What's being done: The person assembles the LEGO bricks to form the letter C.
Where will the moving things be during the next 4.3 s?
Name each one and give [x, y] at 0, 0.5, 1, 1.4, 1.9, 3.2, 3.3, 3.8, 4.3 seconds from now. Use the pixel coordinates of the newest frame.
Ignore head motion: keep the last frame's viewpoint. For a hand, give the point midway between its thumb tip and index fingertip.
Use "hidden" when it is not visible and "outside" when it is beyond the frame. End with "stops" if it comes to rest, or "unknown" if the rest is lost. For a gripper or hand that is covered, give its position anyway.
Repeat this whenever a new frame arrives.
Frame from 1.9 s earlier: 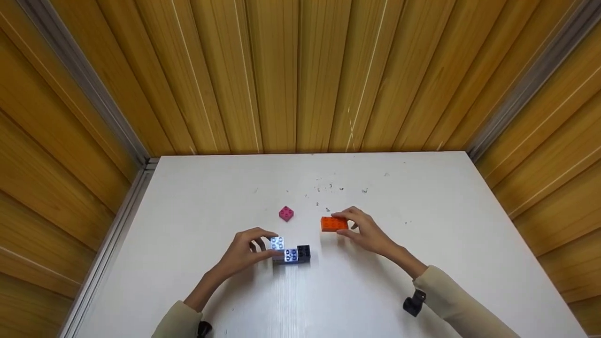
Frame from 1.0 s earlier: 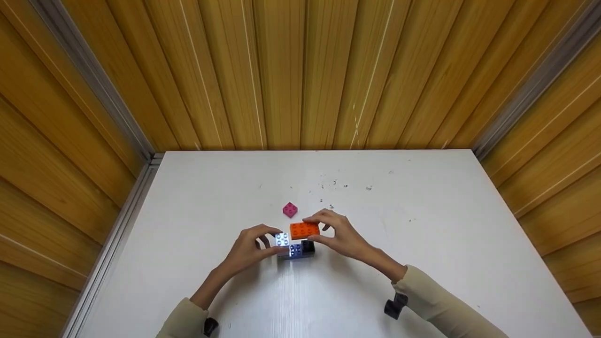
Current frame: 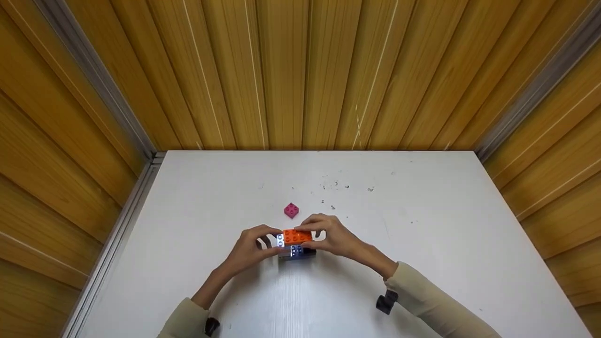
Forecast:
small pink LEGO brick: [291, 210] [291, 210] [291, 210] [291, 210] [291, 210] [305, 203] [308, 203] [344, 196] [350, 214]
right hand: [302, 242] [302, 242] [306, 235] [322, 214] [305, 208] [310, 205] [314, 204] [349, 198] [355, 217]

